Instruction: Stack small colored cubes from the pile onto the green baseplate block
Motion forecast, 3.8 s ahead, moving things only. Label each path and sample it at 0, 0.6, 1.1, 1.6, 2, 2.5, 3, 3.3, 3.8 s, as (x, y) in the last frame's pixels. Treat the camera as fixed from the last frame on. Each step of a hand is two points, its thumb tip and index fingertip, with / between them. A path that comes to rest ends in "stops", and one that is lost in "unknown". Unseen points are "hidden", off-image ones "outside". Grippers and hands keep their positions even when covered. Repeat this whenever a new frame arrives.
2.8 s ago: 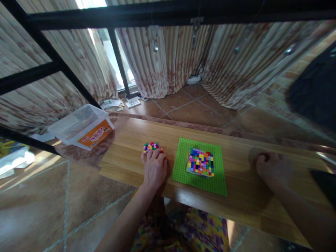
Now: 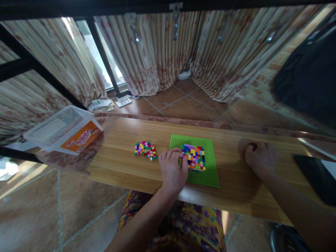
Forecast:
small pale pink cube: (151, 159) (151, 159) (156, 159) (161, 160) (165, 160) (185, 158) (183, 155) stops
left hand: (184, 157)/(184, 158) (184, 156)/(184, 158) (151, 160)/(153, 158) (150, 161)/(152, 158) (164, 162)/(166, 162) (184, 160)/(184, 160) (181, 156)/(183, 161) stops

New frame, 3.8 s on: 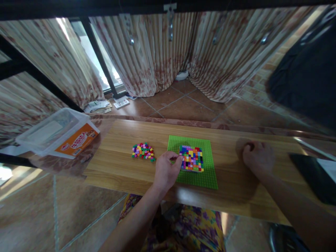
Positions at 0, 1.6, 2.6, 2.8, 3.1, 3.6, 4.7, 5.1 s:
small dark green cube: hidden hidden hidden hidden hidden (158, 155) (179, 159) (179, 157)
left hand: (181, 156)/(181, 162) (152, 162)/(154, 161) (151, 160)/(154, 160) (151, 160)/(154, 160) (152, 159)/(155, 159) (158, 157)/(160, 156) (180, 162)/(180, 161) (180, 159)/(180, 161)

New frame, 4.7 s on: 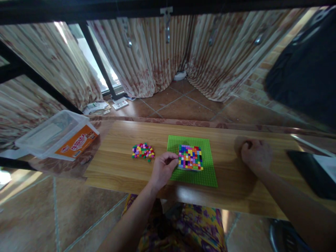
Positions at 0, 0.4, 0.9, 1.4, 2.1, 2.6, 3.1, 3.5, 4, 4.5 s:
small green cube: (149, 160) (149, 160) (149, 160) hidden hidden hidden (180, 165) (191, 163) (191, 161) hidden
left hand: (180, 161)/(179, 160) (179, 158)/(180, 160) (181, 156)/(180, 159) (160, 160)/(162, 162) (149, 163)/(151, 161) (159, 169)/(162, 168) (179, 166)/(182, 165) (189, 163)/(192, 162) stops

